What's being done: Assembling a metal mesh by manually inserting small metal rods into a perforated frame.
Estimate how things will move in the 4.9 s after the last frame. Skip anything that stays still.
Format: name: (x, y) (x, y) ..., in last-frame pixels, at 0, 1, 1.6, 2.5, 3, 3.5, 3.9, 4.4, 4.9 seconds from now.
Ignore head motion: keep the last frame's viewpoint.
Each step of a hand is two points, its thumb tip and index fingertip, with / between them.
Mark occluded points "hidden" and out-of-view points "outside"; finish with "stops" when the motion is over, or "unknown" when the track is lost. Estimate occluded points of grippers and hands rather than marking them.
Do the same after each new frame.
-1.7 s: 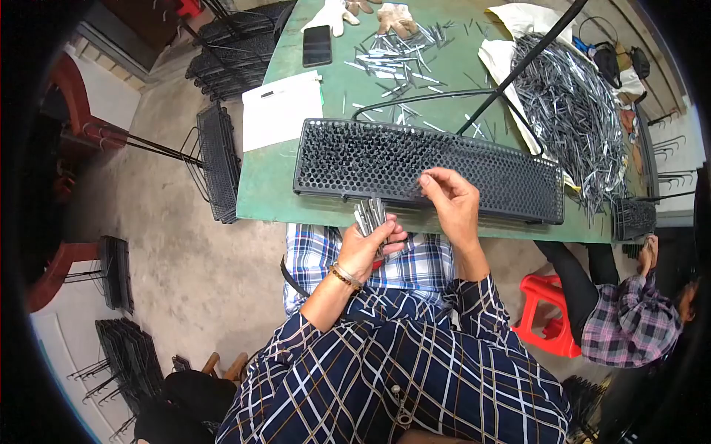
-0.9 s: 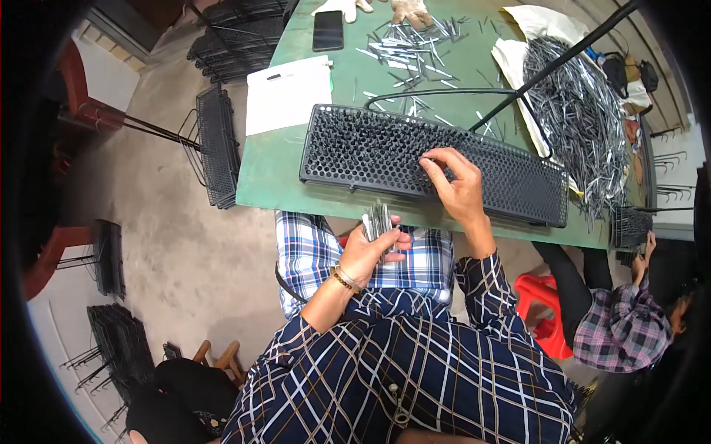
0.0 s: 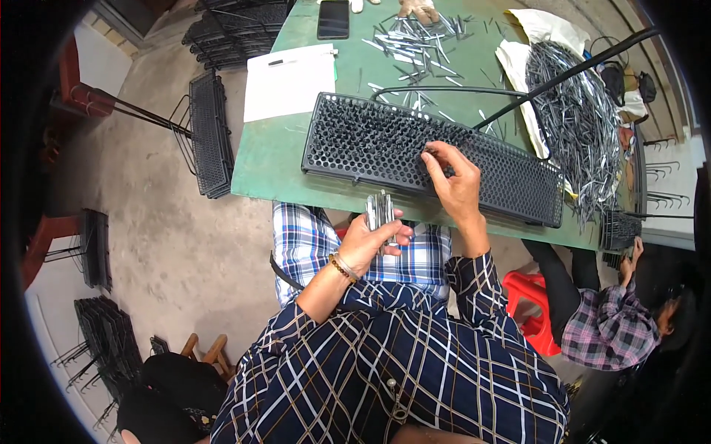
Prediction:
bundle of thin metal rods: (381, 214) (384, 214) (375, 210) (364, 204) (374, 211) stops
thin metal rod: hidden hidden hidden (396, 190) (398, 154) hidden hidden hidden hidden
left hand: (399, 222)/(402, 216) (401, 220)/(406, 216) (395, 218)/(402, 210) (384, 212)/(388, 206) (394, 218)/(397, 213) unknown
right hand: (427, 157)/(431, 148) (429, 159)/(430, 146) (395, 204)/(394, 202) (408, 177)/(409, 169) (402, 151)/(406, 139) (395, 159)/(396, 147) (402, 161)/(402, 149) (388, 201)/(387, 197) (397, 197)/(393, 194)

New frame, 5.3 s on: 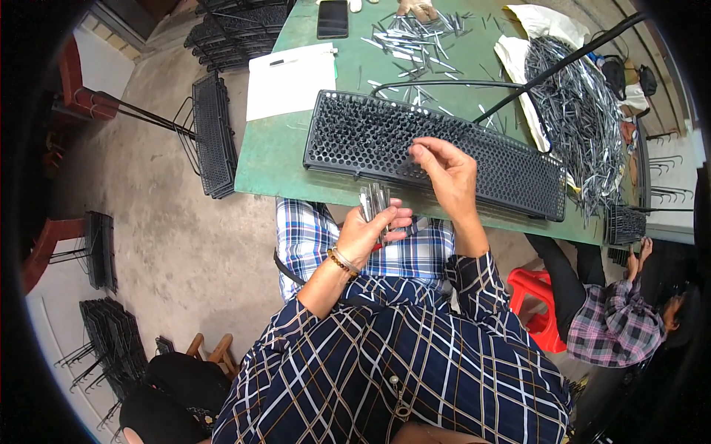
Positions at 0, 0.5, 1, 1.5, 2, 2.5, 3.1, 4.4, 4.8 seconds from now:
bundle of thin metal rods: (375, 204) (380, 205) (382, 207) (379, 205) (366, 199) (352, 197) (354, 199) (358, 200) (360, 200)
thin metal rod: hidden hidden hidden hidden hidden (378, 186) (370, 145) hidden hidden
left hand: (394, 208)/(398, 202) (398, 212)/(402, 205) (398, 214)/(404, 208) (396, 211)/(404, 204) (386, 205)/(393, 199) (375, 201)/(380, 193) (374, 200)/(380, 196) (378, 202)/(385, 197) (377, 203)/(386, 197)
right hand: (416, 152)/(414, 144) (418, 145)/(421, 136) (406, 151)/(408, 141) (407, 158)/(408, 147) (390, 189)/(387, 189) (385, 183)/(381, 180) (376, 143)/(375, 134) (366, 154)/(366, 145) (372, 152)/(373, 141)

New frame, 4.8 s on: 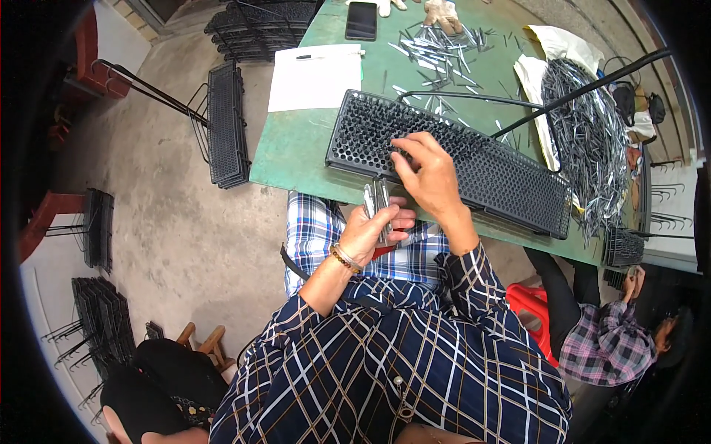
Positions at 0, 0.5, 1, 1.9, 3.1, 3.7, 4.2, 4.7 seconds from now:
thin metal rod: hidden (402, 194) (415, 162) hidden hidden hidden hidden hidden
thin metal rod: hidden hidden hidden hidden hidden hidden (417, 197) (411, 156)
right hand: (397, 155)/(398, 145) (404, 187)/(402, 187) (422, 151)/(423, 140) (400, 195)/(399, 189) (412, 158)/(415, 149) (406, 202)/(404, 199) (428, 179)/(426, 173) (416, 156)/(420, 147)

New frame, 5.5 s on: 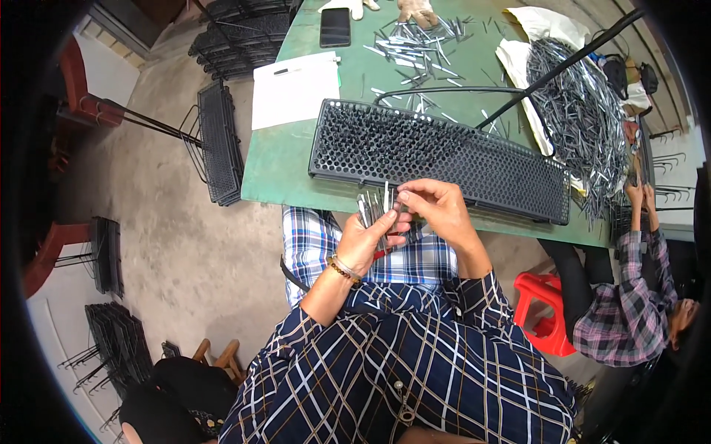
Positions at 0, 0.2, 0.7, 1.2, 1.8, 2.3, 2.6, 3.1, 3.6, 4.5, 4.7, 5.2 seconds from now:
bundle of thin metal rods: (374, 208) (376, 208) (374, 209) (381, 214) (377, 211) (376, 210) (372, 211) (348, 207) stops
thin metal rod: hidden hidden hidden hidden hidden hidden (391, 206) (372, 198) (329, 152) hidden hidden hidden
left hand: (393, 212)/(400, 206) (393, 211)/(398, 205) (390, 210)/(397, 205) (399, 217)/(407, 211) (395, 217)/(399, 209) (393, 214)/(399, 206) (391, 214)/(398, 207) (365, 205)/(372, 200) stops
right hand: (404, 195)/(401, 188) (421, 160)/(422, 149) (402, 166)/(403, 155) (401, 190)/(398, 189) (414, 165)/(416, 158) (410, 171)/(414, 159) (391, 198)/(391, 195) (374, 184)/(374, 178) (333, 147)/(334, 139) (329, 158)/(334, 154) (328, 162)/(333, 157) (335, 156)/(332, 143)

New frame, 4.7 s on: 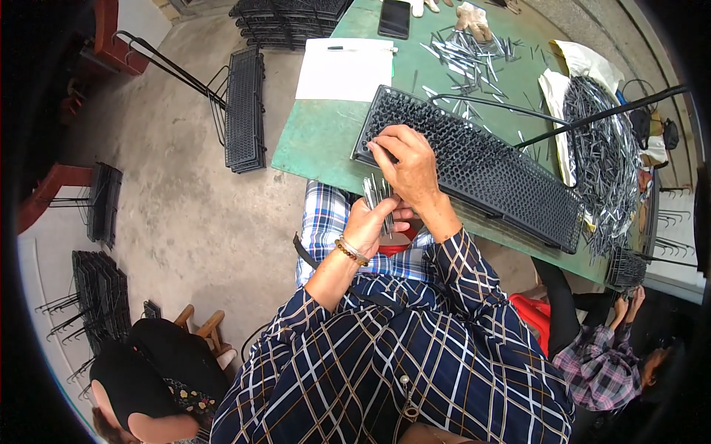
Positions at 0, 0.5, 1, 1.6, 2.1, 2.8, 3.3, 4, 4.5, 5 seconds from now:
bundle of thin metal rods: (378, 195) (381, 194) (379, 191) (377, 195) (380, 198) (380, 191) (372, 200) (385, 209) (388, 205) (374, 198)
thin metal rod: hidden hidden (392, 181) (406, 169) hidden hidden hidden hidden hidden hidden
left hand: (396, 199)/(402, 195) (398, 195)/(406, 191) (399, 193)/(407, 188) (398, 197)/(405, 192) (401, 203)/(408, 202) (401, 197)/(406, 203) (392, 198)/(403, 202) (404, 215)/(410, 217) (407, 211)/(411, 215) (395, 201)/(401, 203)
right hand: (376, 147)/(382, 143) (385, 143)/(384, 130) (396, 176)/(398, 170) (415, 154)/(415, 140) (395, 142)/(394, 127) (395, 186)/(390, 183) (425, 185)/(426, 172) (411, 210)/(403, 211) (415, 200)/(411, 196) (407, 149)/(409, 142)

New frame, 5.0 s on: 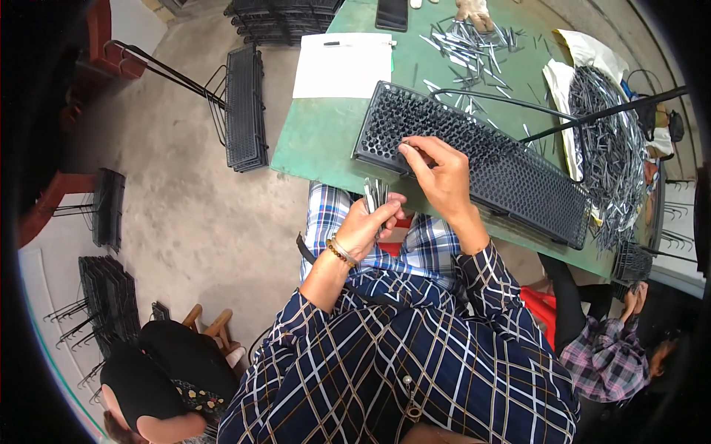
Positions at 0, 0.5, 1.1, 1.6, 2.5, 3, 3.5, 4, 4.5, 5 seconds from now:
bundle of thin metal rods: (375, 198) (380, 200) (385, 202) (384, 199) (375, 198) (385, 198) (380, 196) (387, 199) (388, 201) (393, 204)
thin metal rod: hidden hidden hidden hidden (418, 171) (414, 145) hidden hidden hidden hidden
left hand: (396, 201)/(403, 202) (397, 206)/(407, 203) (403, 205)/(412, 199) (407, 203)/(414, 202) (395, 192)/(401, 190) (405, 201)/(408, 194) (402, 198)/(405, 190) (410, 200)/(415, 196) (409, 203)/(415, 202) (411, 207)/(419, 204)
right hand: (407, 148)/(409, 139) (405, 147)/(403, 137) (407, 158)/(404, 144) (402, 189)/(400, 185) (433, 158)/(429, 151) (421, 146)/(421, 137) (413, 178)/(412, 163) (435, 141)/(435, 135) (426, 157)/(427, 148) (426, 169)/(429, 162)

